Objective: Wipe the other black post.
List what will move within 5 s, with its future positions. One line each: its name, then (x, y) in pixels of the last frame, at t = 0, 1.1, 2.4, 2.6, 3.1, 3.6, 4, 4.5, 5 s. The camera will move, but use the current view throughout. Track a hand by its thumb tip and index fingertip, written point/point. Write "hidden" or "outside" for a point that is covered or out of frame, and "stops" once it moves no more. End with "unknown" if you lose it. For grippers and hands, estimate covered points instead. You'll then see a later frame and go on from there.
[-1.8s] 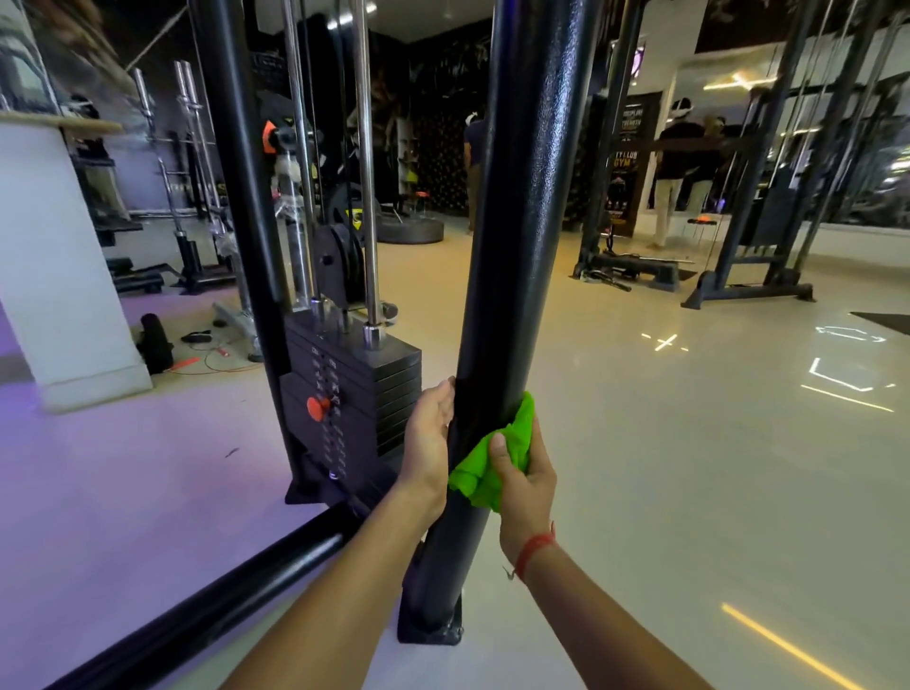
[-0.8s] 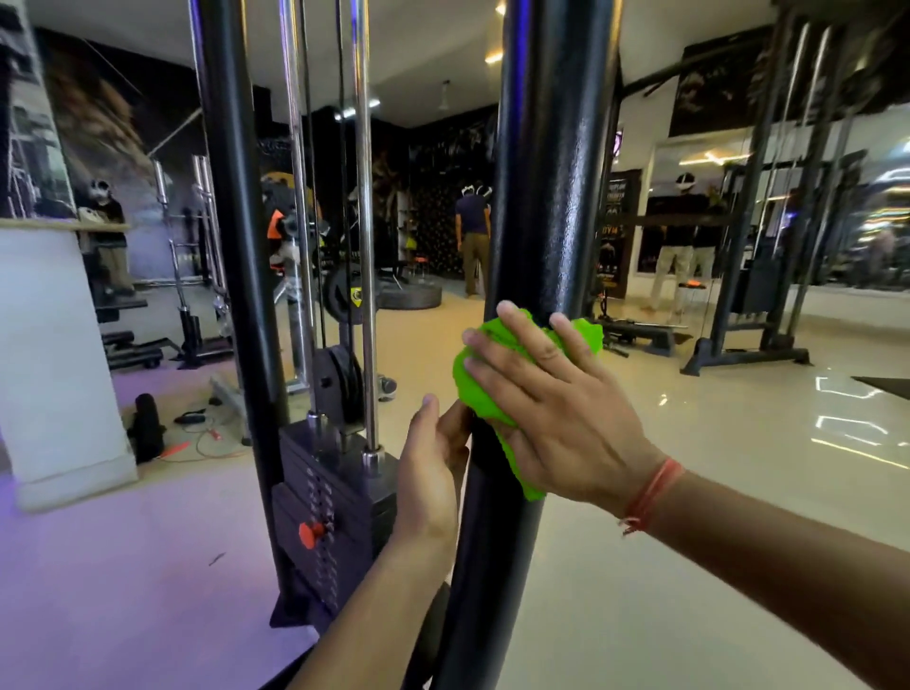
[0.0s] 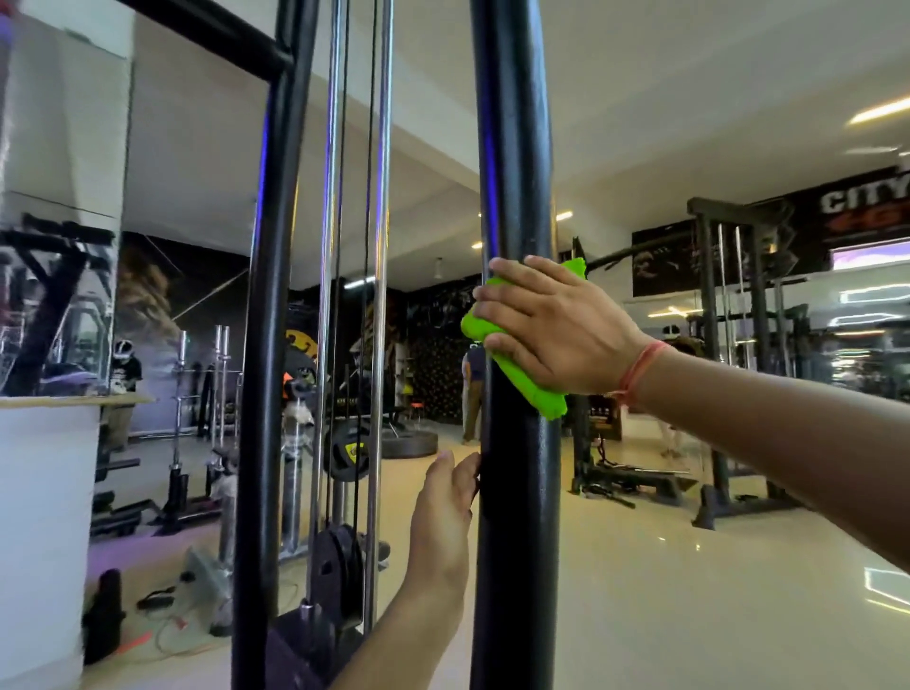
green cleaning cloth: (520, 349) (522, 69) outside outside outside outside outside outside outside
left hand: (452, 453)/(498, 453) (464, 91)/(493, 103) outside outside outside outside outside outside outside
right hand: (493, 335)/(482, 306) (502, 24)/(480, 13) outside outside outside outside outside outside outside

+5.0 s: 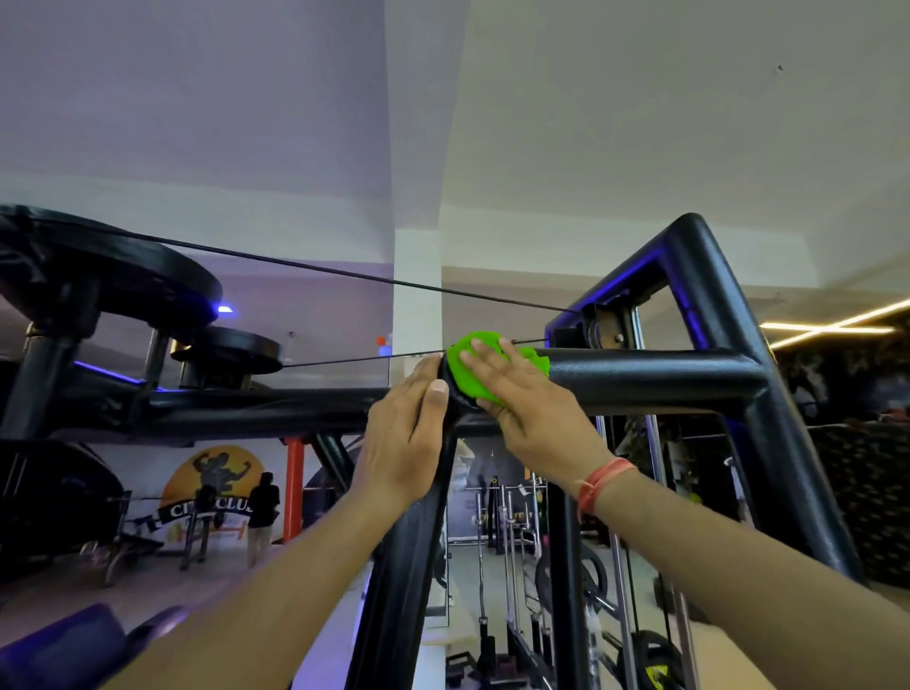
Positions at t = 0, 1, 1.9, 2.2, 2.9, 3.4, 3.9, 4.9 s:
green cleaning cloth: (491, 366) (446, 398) (359, 404) (347, 400) (271, 406) (246, 408) (121, 407) (99, 429)
left hand: (439, 383)/(446, 354) (374, 393)/(384, 425) (306, 428)/(312, 401) (281, 424)/(281, 394) (207, 427)/(203, 393) (168, 429)/(165, 393) (74, 414)/(71, 376) (72, 401)/(61, 370)
right hand: (488, 401)/(466, 350) (452, 440)/(417, 393) (345, 424)/(337, 396) (325, 414)/(323, 391) (248, 432)/(247, 396) (220, 438)/(225, 397) (114, 399)/(133, 374) (98, 421)/(116, 390)

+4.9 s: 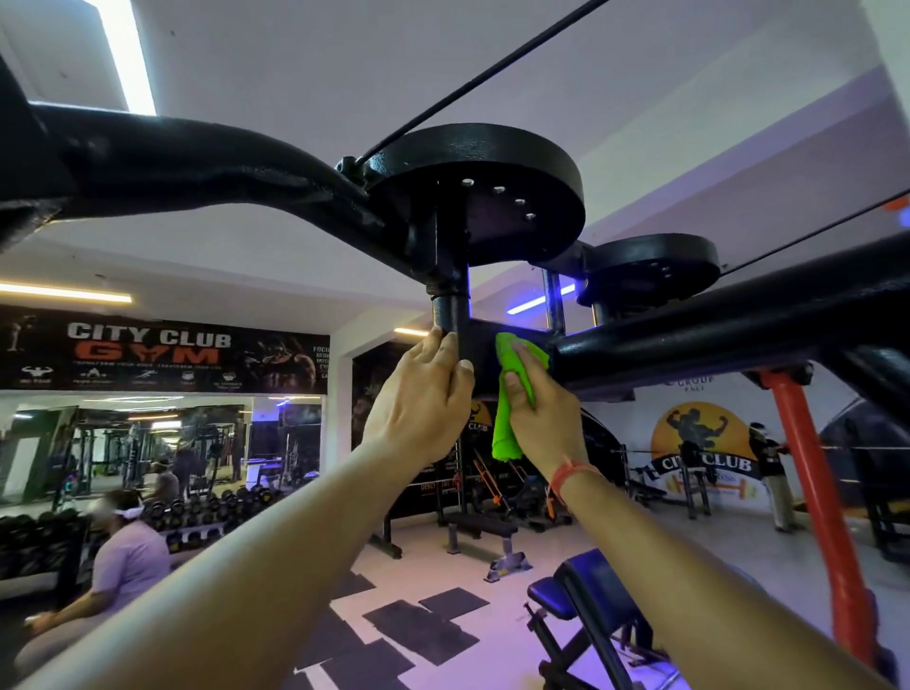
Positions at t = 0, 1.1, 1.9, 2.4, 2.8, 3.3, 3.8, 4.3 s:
green cleaning cloth: (512, 387) outside outside outside outside outside outside outside
left hand: (463, 357)/(453, 328) (867, 384)/outside outside outside outside outside outside outside
right hand: (508, 379)/(514, 341) outside/(909, 396) outside outside outside outside outside outside

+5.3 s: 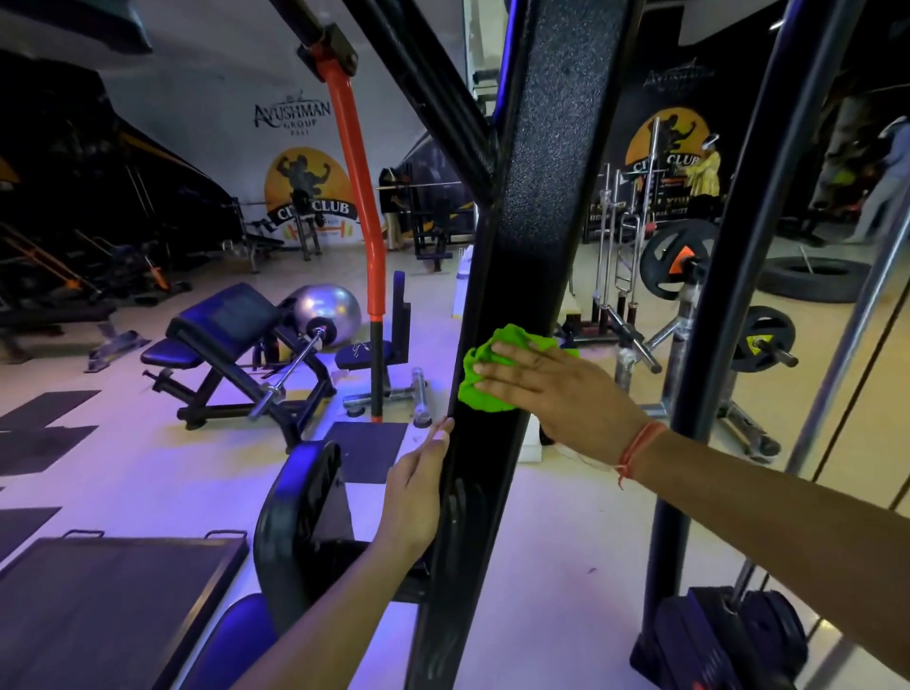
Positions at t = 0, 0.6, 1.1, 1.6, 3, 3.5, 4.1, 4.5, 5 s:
green cleaning cloth: (506, 367) (496, 425) (475, 457) (469, 484) (471, 512) (474, 518) (466, 564) (416, 583) (425, 597)
left hand: (445, 435)/(457, 426) (429, 482)/(444, 468) (423, 528)/(431, 503) (432, 560)/(439, 518) (428, 576)/(434, 522) (439, 588)/(432, 545) (396, 626)/(397, 580) (381, 640)/(358, 595) (378, 635)/(357, 593)
right hand: (545, 386)/(482, 373) (518, 445)/(464, 428) (469, 488)/(447, 458) (458, 501)/(447, 471) (448, 524)/(438, 493) (457, 532)/(443, 499) (450, 577)/(433, 550) (405, 601)/(386, 579) (420, 616)/(398, 597)

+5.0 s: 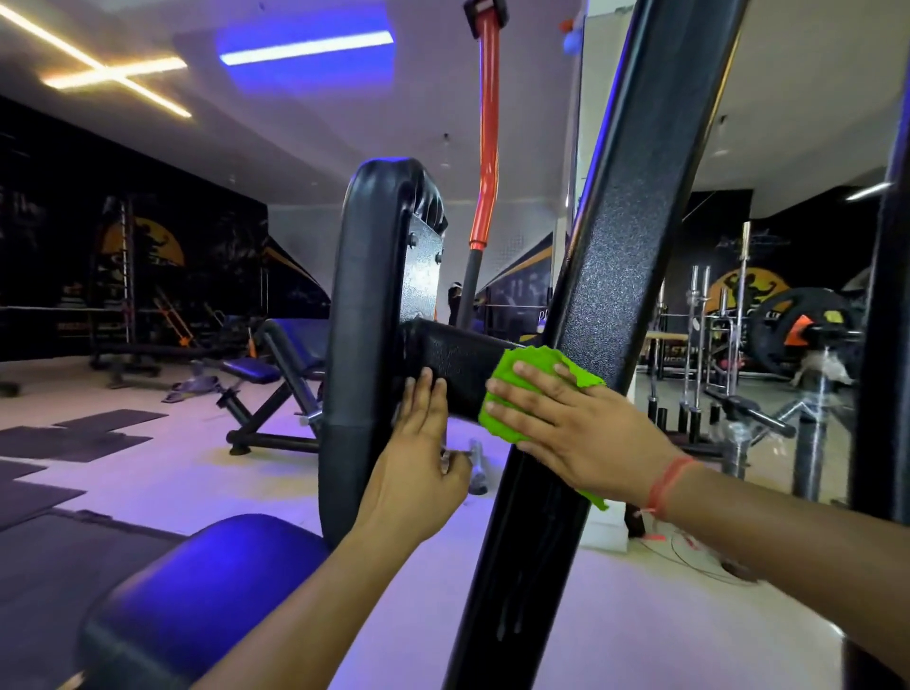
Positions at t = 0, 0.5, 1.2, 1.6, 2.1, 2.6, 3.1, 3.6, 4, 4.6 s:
green cleaning cloth: (535, 398) (582, 377) (568, 470) (554, 540) (514, 624) (500, 654) outside outside outside outside
left hand: (454, 447)/(437, 377) (475, 447)/(445, 376) (499, 634)/(485, 554) (472, 679)/(463, 628) (436, 689)/(453, 671) outside outside outside outside outside
right hand: (521, 433)/(493, 393) (559, 403)/(540, 356) (550, 496)/(536, 447) (530, 577)/(518, 528) (523, 652)/(479, 620) outside/(465, 657) outside outside outside outside

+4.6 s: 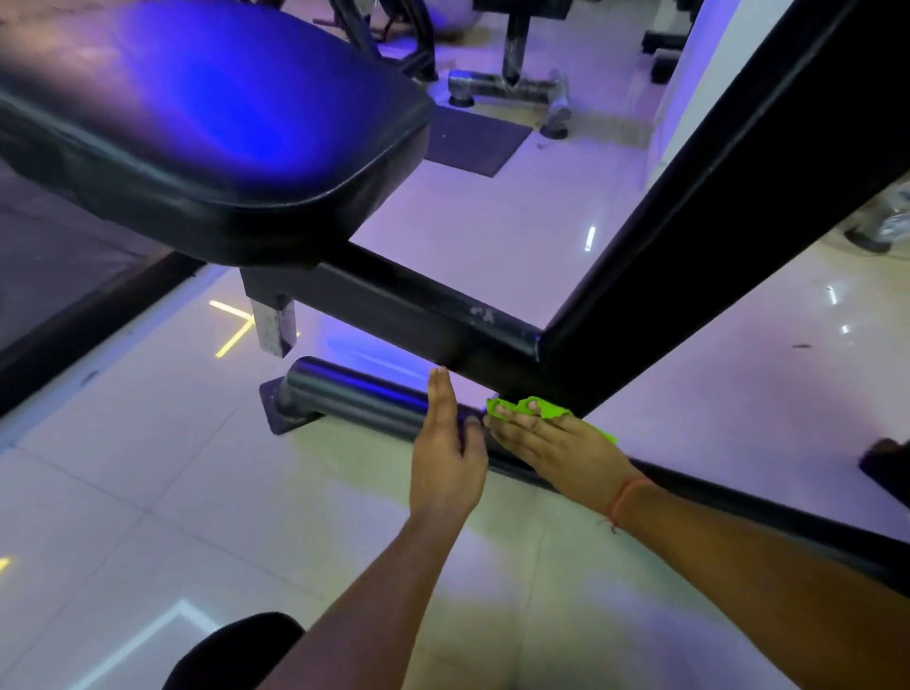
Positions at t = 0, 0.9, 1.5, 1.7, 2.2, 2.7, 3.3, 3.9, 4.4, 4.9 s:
green cleaning cloth: (537, 414) (440, 425) (396, 414) (406, 420) (526, 472) (476, 468) (607, 488) (738, 522) (744, 525) (705, 505)
left hand: (470, 417)/(440, 368) (320, 438)/(334, 379) (320, 437)/(334, 378) (340, 423)/(332, 376) (439, 457)/(406, 420) (421, 468)/(412, 420) (498, 496)/(468, 445) (584, 527)/(593, 466) (634, 536)/(649, 478) (630, 537)/(651, 480)
right hand: (539, 441)/(500, 416) (442, 452)/(429, 440) (405, 434)/(375, 400) (420, 436)/(393, 405) (511, 508)/(536, 464) (483, 491)/(475, 476) (633, 532)/(600, 484) (706, 536)/(736, 482) (703, 573)/(738, 516) (697, 564)/(710, 499)

